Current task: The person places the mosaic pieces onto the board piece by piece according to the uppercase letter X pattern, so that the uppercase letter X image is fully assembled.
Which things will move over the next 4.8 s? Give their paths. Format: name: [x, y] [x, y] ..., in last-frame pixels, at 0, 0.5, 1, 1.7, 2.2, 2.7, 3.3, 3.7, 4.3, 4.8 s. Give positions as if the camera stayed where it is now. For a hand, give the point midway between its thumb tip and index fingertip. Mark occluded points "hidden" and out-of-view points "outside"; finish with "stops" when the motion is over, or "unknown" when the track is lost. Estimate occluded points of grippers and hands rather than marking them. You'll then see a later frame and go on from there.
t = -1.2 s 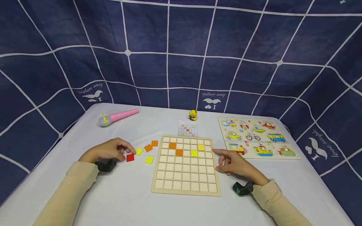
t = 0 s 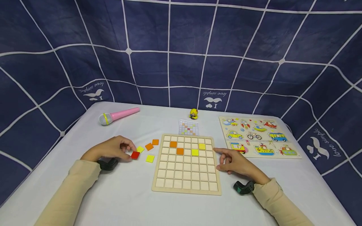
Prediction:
red square tile: [135, 155] [142, 150] [153, 153] [171, 155] [179, 154] [185, 156] [187, 159] stops
left hand: [129, 158] [136, 153] [146, 156] [164, 158] [173, 158] [179, 159] [182, 161] [182, 162] [183, 162] [177, 159]

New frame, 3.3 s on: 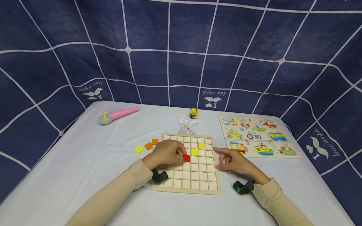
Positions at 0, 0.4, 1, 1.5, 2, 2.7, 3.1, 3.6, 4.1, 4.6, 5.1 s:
yellow square tile: [139, 149] [139, 149] [139, 149] [139, 149] [139, 149] [139, 149] [139, 149] [140, 151] [141, 148] [149, 145] [162, 150]
left hand: [181, 161] [182, 162] [182, 162] [176, 159] [159, 148] [134, 147] [134, 150] [134, 153] [135, 151] [144, 148] [155, 155]

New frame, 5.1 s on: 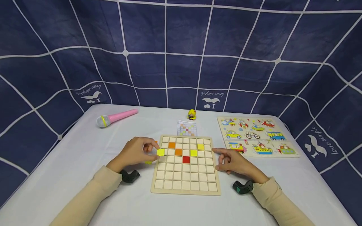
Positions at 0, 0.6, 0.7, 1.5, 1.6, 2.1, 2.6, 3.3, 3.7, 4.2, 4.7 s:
yellow square tile: [161, 152] [169, 159] [170, 160] [179, 164] stops
left hand: [154, 156] [164, 163] [165, 164] [174, 168] [174, 168] [173, 170] [169, 164] [149, 144] [143, 145] [143, 150] [143, 152]

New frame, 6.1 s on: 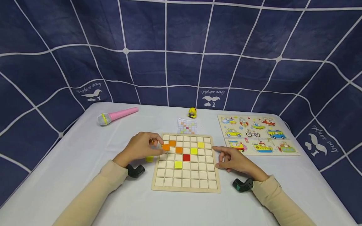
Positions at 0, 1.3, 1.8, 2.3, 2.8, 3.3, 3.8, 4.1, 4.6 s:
orange square tile: [166, 148] [190, 159] [195, 163] stops
left hand: [160, 151] [185, 162] [190, 166] [190, 169] [190, 169] [190, 168] [185, 163] [176, 159] [155, 155]

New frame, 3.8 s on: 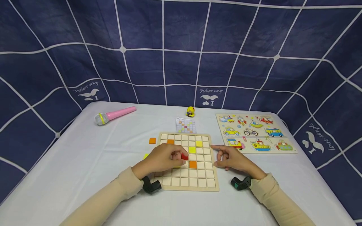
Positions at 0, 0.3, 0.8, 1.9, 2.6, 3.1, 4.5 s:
yellow square tile: [146, 156] [146, 156] [146, 156] [147, 157] [150, 157] [159, 163] [167, 172]
left hand: [184, 162] [174, 158] [153, 154] [141, 160] [144, 161] [153, 166] [162, 176]

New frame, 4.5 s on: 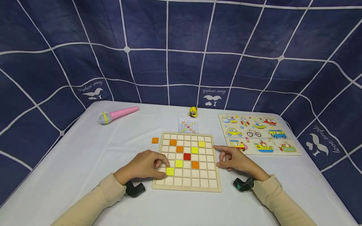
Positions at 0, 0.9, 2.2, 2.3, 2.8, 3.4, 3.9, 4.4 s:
orange square tile: [155, 140] [155, 140] [155, 140] [155, 140] [164, 141] [182, 148] [196, 158] [203, 169]
left hand: [164, 175] [152, 144] [150, 142] [150, 142] [159, 143] [178, 151] [193, 161] [199, 170]

